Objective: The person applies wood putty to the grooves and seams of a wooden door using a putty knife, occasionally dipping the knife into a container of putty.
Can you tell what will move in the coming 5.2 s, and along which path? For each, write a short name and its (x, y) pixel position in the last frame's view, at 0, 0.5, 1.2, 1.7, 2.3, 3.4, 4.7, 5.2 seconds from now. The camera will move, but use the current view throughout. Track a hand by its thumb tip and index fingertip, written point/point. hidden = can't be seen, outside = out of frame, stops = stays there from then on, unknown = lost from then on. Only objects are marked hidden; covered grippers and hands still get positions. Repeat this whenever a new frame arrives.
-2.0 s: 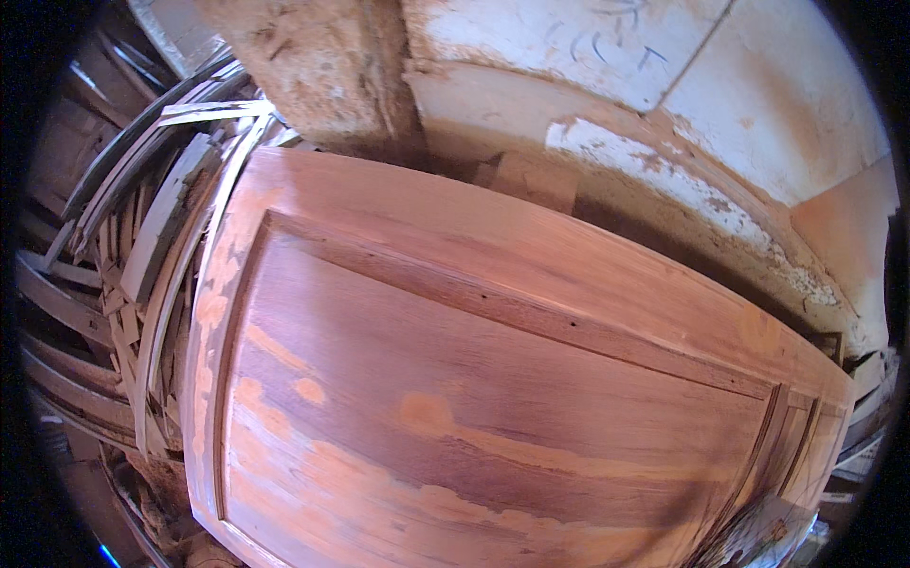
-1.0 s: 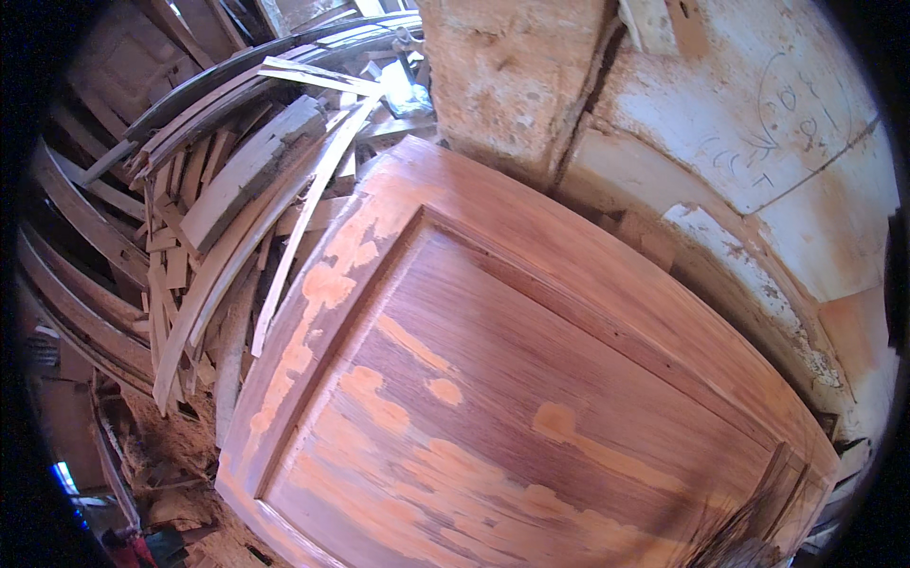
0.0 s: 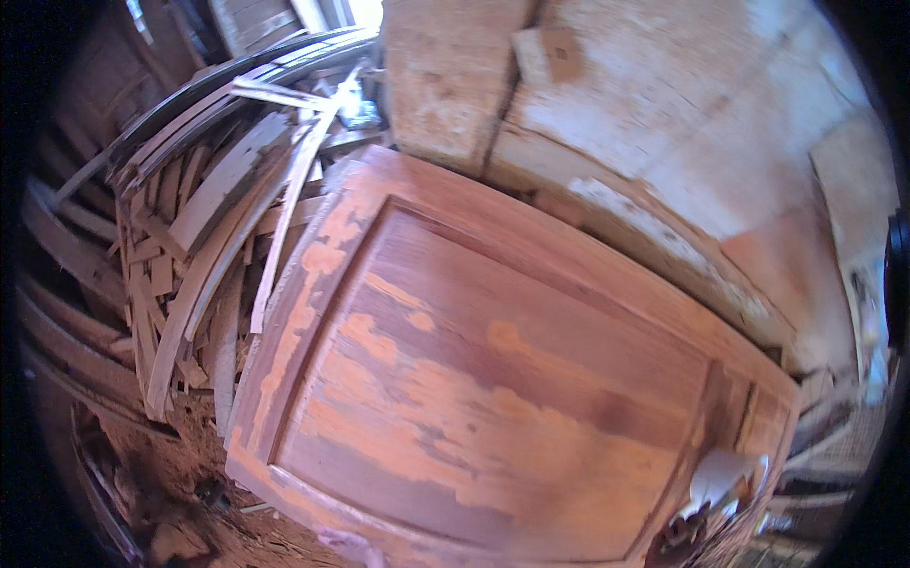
putty knife: (694, 521) outside (659, 508) (675, 368) (671, 365) (683, 379) (667, 381) (683, 376)
right hand: (706, 523)/(709, 501) outside (677, 502)/(669, 493) (673, 369)/(684, 355) (669, 361)/(676, 350) (681, 366)/(679, 364) (671, 362)/(673, 356) (682, 376)/(692, 357)

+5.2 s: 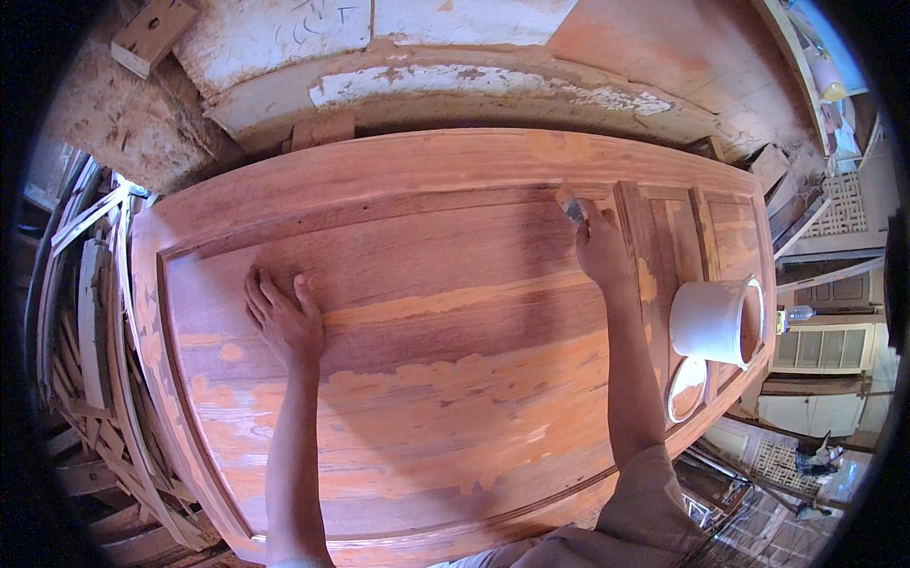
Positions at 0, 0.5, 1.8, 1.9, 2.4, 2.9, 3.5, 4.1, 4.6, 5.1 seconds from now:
putty knife: (582, 226) (560, 223) (582, 225) (599, 208) (592, 190) (586, 189) (584, 183) (590, 177) (589, 161) (604, 144)
right hand: (580, 226)/(581, 198) (563, 234)/(555, 202) (577, 217)/(577, 200) (597, 208)/(593, 189) (584, 196)/(577, 193) (576, 190)/(572, 190) (568, 187)/(570, 187) (575, 192)/(580, 193) (581, 193)/(580, 183) (588, 175)/(583, 170)

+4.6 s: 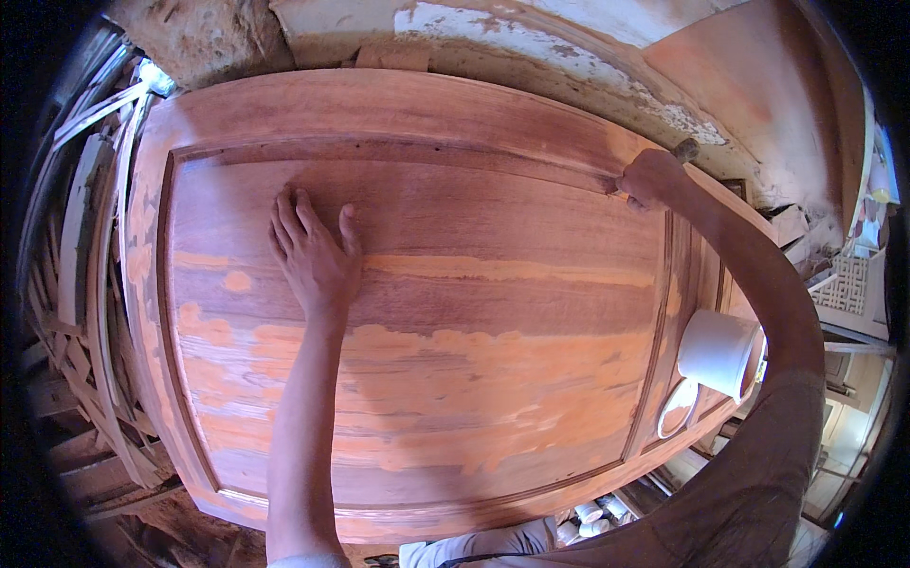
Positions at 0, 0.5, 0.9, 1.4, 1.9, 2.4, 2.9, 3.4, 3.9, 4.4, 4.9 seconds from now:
putty knife: (655, 172) (674, 162) (661, 166) (657, 181) (656, 172) (656, 158) (514, 248) (433, 194) (438, 194) (521, 206) (451, 217)
right hand: (641, 199)/(641, 190) (652, 185)/(647, 178) (643, 185)/(642, 180) (637, 192)/(640, 194) (640, 196)/(644, 196) (641, 139)/(633, 146) (505, 221)/(515, 191) (424, 191)/(445, 162) (429, 185)/(449, 164) (512, 175)/(503, 174) (442, 198)/(449, 172)

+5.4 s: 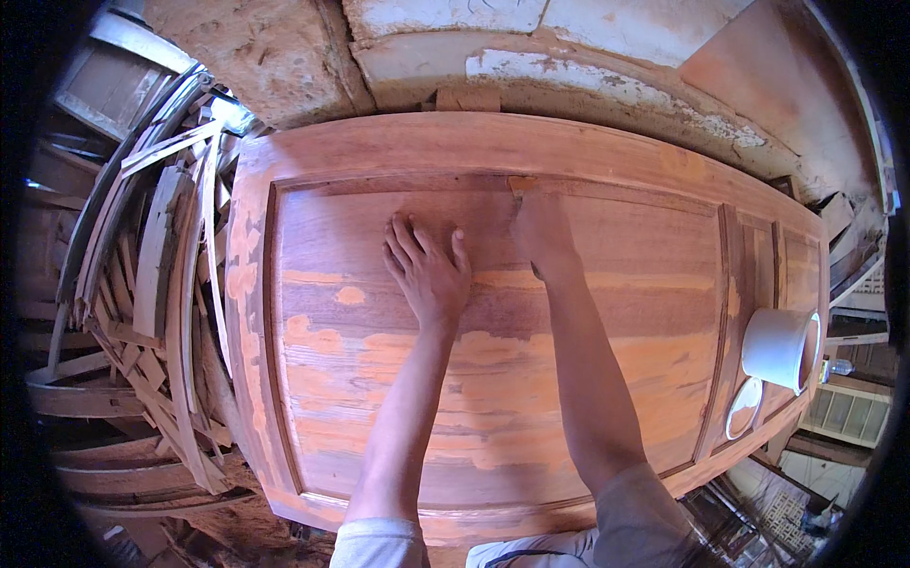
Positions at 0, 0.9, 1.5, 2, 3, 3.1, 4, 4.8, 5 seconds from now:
putty knife: (529, 226) (520, 222) (524, 232) (508, 220) (530, 227) (534, 238) (543, 231) (589, 187) (582, 162)
right hand: (521, 207)/(522, 200) (517, 208)/(526, 189) (520, 225)/(527, 205) (500, 217)/(512, 201) (524, 208)/(529, 187) (523, 204)/(520, 186) (524, 211)/(533, 204) (581, 181)/(573, 163) (560, 171)/(552, 166)

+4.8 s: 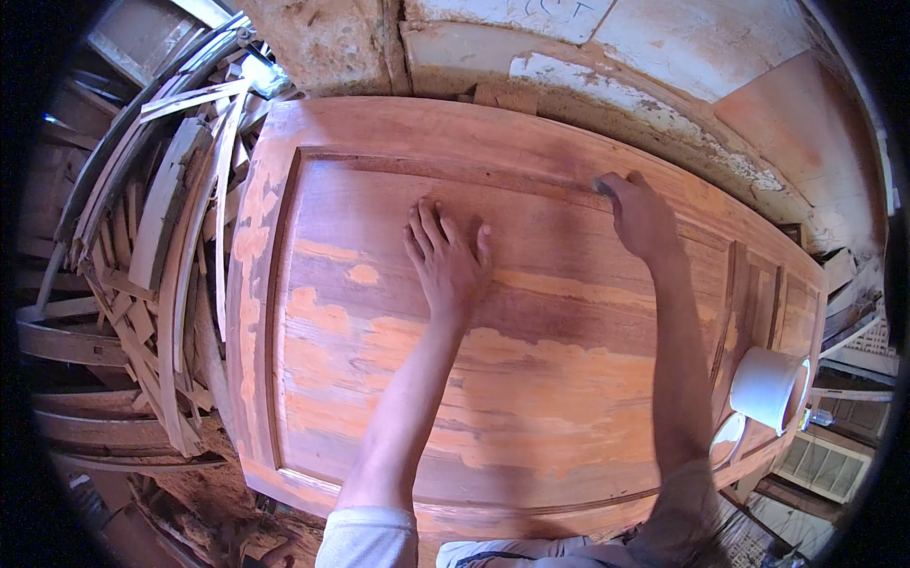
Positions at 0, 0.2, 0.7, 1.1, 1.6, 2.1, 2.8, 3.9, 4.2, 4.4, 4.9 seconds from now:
putty knife: (619, 204) (615, 178) (589, 167) (594, 172) (589, 163) (584, 161) (573, 153) (591, 154) (585, 171) (601, 277) (541, 301)
right hand: (612, 197)/(606, 178) (593, 184)/(586, 178) (570, 187)/(571, 184) (577, 189)/(580, 191) (564, 174)/(569, 177) (569, 186)/(574, 186) (563, 188)/(571, 180) (580, 186)/(579, 185) (555, 154)/(557, 165) (614, 223)/(587, 234) (567, 277)/(530, 267)

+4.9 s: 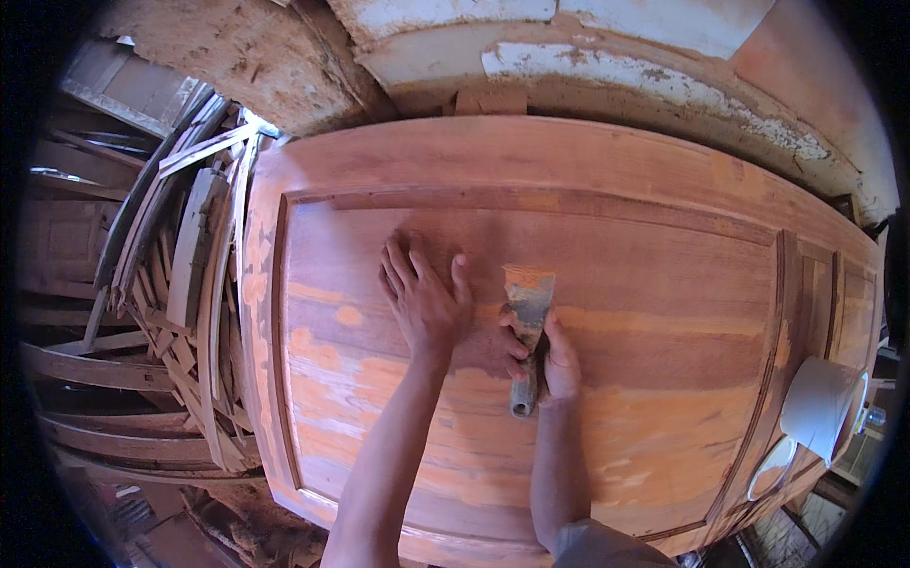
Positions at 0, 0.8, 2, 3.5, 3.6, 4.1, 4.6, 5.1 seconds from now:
putty knife: (528, 338) (520, 305) (489, 241) (507, 255) (513, 271) (489, 253) (487, 242) (495, 242)
right hand: (558, 308)/(514, 299) (517, 270)/(521, 257) (481, 236)/(487, 213) (486, 225)/(502, 204) (490, 235)/(509, 217) (473, 218)/(489, 201) (487, 236)/(482, 204) (492, 231)/(487, 208)

